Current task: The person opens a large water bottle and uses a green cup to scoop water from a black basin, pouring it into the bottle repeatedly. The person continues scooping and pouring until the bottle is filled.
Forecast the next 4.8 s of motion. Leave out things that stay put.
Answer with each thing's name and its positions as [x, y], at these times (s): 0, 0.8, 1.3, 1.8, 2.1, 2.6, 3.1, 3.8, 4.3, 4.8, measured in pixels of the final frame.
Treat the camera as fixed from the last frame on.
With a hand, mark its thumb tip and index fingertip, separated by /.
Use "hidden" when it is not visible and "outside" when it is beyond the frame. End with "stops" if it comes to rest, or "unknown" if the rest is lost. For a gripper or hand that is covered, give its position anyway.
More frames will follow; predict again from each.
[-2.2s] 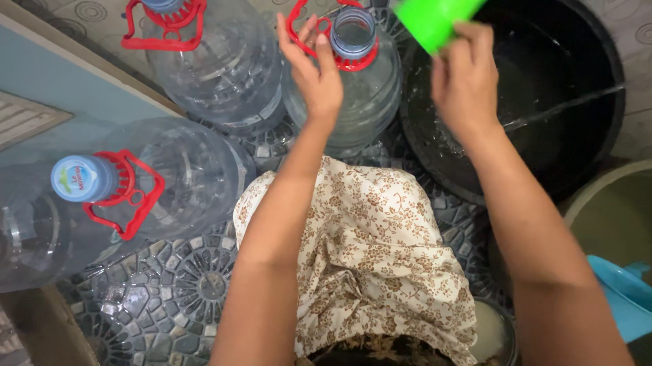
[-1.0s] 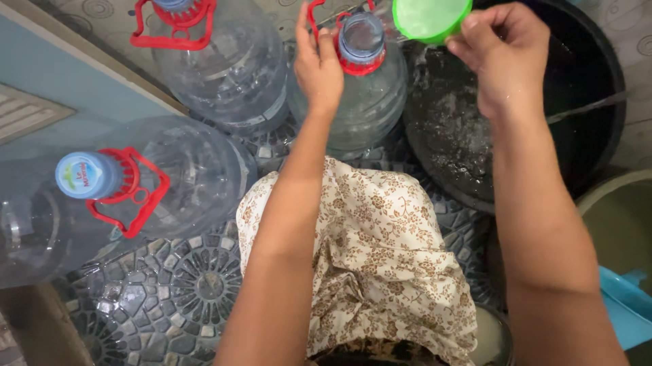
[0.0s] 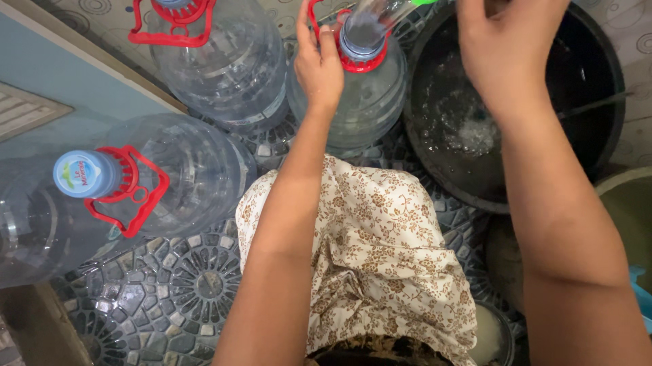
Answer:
green plastic cup: [436, 82] [441, 138] [440, 35] [427, 5] [423, 0] outside [479, 36] [444, 62] [428, 9] [419, 3]
left hand: [324, 29]/outside [320, 29]/[297, 0] [320, 29]/outside [321, 30]/[298, 1] [322, 30]/outside [322, 29]/outside [321, 31]/[299, 0] [319, 30]/outside [321, 32]/[324, 18] [320, 31]/[324, 18]

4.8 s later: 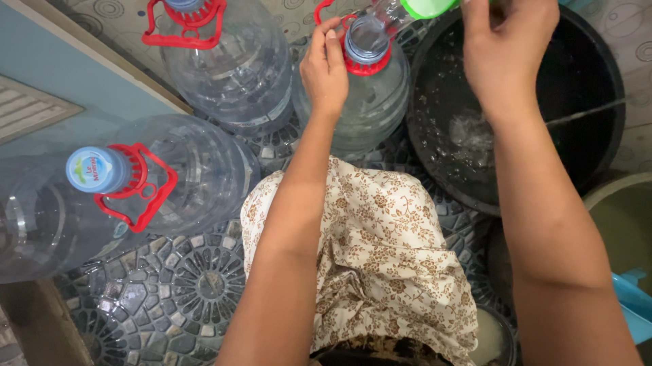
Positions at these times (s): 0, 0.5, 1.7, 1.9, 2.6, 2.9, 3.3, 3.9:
green plastic cup: [430, 7] [419, 6] [451, 53] [438, 18] [437, 7] [431, 6] [407, 14] [445, 138]
right hand: outside [445, 4]/outside [480, 78]/[477, 83] [478, 26]/[475, 38] outside outside/[471, 6] [427, 48]/[439, 50] [460, 148]/[461, 146]

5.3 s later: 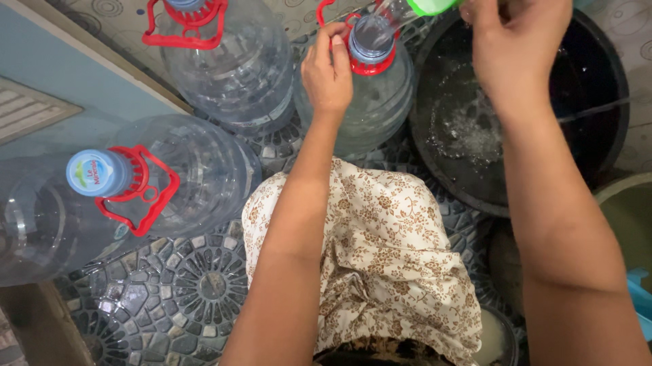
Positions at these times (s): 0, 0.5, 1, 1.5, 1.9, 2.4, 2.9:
green plastic cup: [433, 6] [421, 12] [467, 133] [447, 60] [436, 16] [436, 9] [424, 10]
right hand: outside/[475, 4] [434, 34]/[451, 40] [465, 148]/[468, 144] [476, 80]/[470, 87] [480, 5]/[477, 19] outside/[483, 13] [454, 10]/[465, 9]

